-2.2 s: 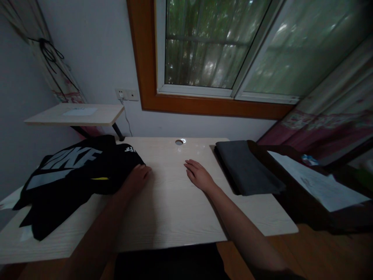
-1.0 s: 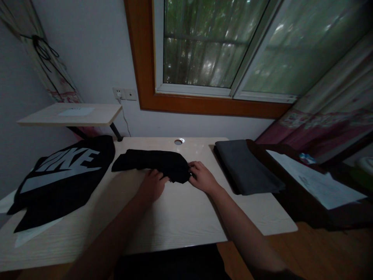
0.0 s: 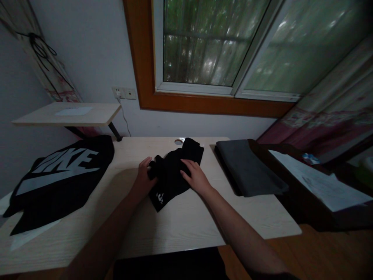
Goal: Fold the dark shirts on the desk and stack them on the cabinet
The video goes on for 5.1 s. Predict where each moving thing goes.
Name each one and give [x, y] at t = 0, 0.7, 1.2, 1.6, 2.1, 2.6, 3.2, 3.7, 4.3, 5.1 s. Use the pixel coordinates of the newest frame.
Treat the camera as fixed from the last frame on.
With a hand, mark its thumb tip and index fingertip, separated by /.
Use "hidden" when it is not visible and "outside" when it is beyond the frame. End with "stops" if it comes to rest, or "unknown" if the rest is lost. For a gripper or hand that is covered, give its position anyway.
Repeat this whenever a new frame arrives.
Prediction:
black T-shirt with small white lettering: [172, 173] [174, 179] [166, 170] [168, 170] [168, 170] [168, 169] [166, 172] [171, 180] [174, 185] [181, 179]
left hand: [157, 175]/[151, 159] [145, 164]/[142, 158] [115, 158]/[107, 156] [130, 163]/[122, 154] [131, 164]/[127, 152] [129, 162]/[125, 152] [122, 158]/[120, 152] [129, 160]/[131, 156] [141, 163]/[139, 155] [148, 170]/[142, 158]
right hand: [182, 171]/[180, 159] [196, 168]/[193, 164] [209, 167]/[203, 170] [199, 168]/[193, 173] [196, 168]/[190, 174] [188, 170]/[188, 178] [182, 182]/[182, 188] [178, 159]/[175, 160] [180, 163]/[179, 159] [204, 150]/[205, 150]

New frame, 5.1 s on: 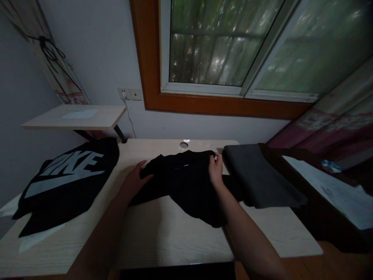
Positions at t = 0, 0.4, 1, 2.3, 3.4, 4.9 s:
black T-shirt with small white lettering: [186, 185] [187, 186] [185, 182] [169, 185] [164, 170] [162, 172]
left hand: [152, 175]/[146, 162] [144, 177]/[143, 161] [123, 163]/[118, 155] [157, 179]/[157, 165] [138, 163]/[137, 154] [139, 164]/[135, 156]
right hand: [211, 156]/[212, 155] [214, 156]/[213, 155] [206, 159]/[206, 151] [171, 181]/[170, 170] [198, 160]/[199, 152] [195, 165]/[193, 162]

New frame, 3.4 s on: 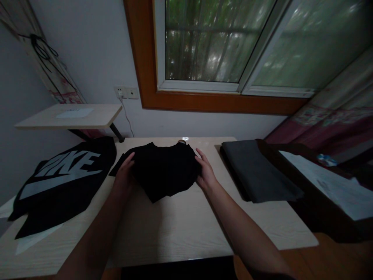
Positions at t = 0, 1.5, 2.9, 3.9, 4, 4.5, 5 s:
black T-shirt with small white lettering: [162, 168] [159, 170] [173, 195] [172, 201] [172, 201] [172, 202] [170, 205]
left hand: [136, 161]/[134, 153] [136, 163]/[132, 154] [124, 164]/[127, 159] [150, 179]/[151, 179] [150, 179]/[154, 173] stops
right hand: [195, 157]/[197, 149] [193, 162]/[191, 159] [188, 174]/[185, 175] [196, 166]/[193, 158] [194, 168]/[190, 159] stops

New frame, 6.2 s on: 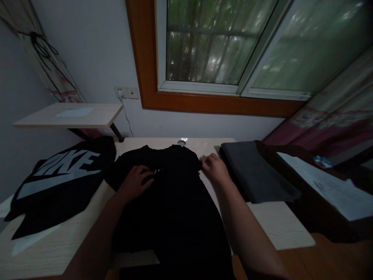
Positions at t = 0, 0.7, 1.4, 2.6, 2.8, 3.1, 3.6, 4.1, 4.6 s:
left hand: [152, 180]/[155, 174] [153, 180]/[155, 175] [145, 173]/[142, 177] [148, 175]/[151, 171] [148, 176]/[151, 172] [149, 176]/[152, 171] [140, 169]/[142, 163] [131, 172]/[132, 163] [132, 169]/[131, 163]
right hand: [205, 163]/[205, 164] [189, 168]/[189, 166] [201, 162]/[201, 155] [208, 160]/[202, 156] [196, 166]/[190, 163] [195, 167]/[192, 165] [203, 165]/[201, 165] [207, 164]/[204, 162] [208, 164]/[205, 162]

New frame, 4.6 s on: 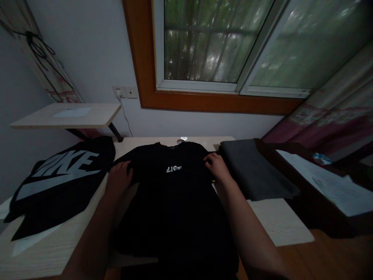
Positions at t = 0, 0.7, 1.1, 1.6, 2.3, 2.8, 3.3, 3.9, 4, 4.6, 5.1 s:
black T-shirt with small white lettering: [174, 202] [173, 203] [171, 201] [171, 201] [171, 199] [168, 197] [167, 197] [168, 196] [168, 195] [173, 187] [174, 184]
left hand: [131, 169]/[130, 162] [127, 166]/[126, 160] [125, 167]/[124, 160] [130, 168]/[135, 164] [142, 171]/[143, 168] [137, 168]/[135, 160] [139, 169]/[139, 164] [141, 172]/[143, 172] [142, 172]/[144, 171] [146, 172]/[148, 165] [147, 175]/[147, 177]
right hand: [207, 163]/[204, 161] [207, 159]/[205, 156] [206, 160]/[205, 153] [203, 161]/[202, 162] [199, 161]/[197, 158] [202, 160]/[202, 164] [202, 160]/[202, 166] [203, 159]/[205, 163] [203, 160]/[203, 162] [201, 153]/[199, 152] [200, 157]/[199, 151]

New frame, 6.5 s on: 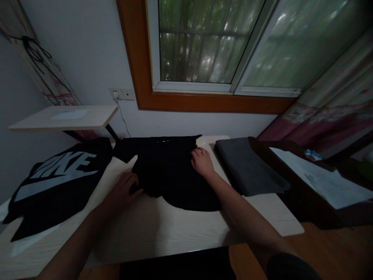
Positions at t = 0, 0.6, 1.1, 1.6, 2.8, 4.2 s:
black T-shirt with small white lettering: [168, 168] [166, 165] [166, 167] [166, 167] [164, 180] [165, 198]
left hand: [141, 189]/[138, 186] [133, 183]/[134, 181] [137, 190]/[139, 188] [136, 189]/[144, 180] [133, 188]/[136, 191] [131, 192]/[125, 200]
right hand: [193, 159]/[190, 155] [171, 199]/[169, 195] [183, 176]/[183, 178] [184, 174]/[185, 176] [189, 179]/[188, 174] [196, 176]/[199, 179]

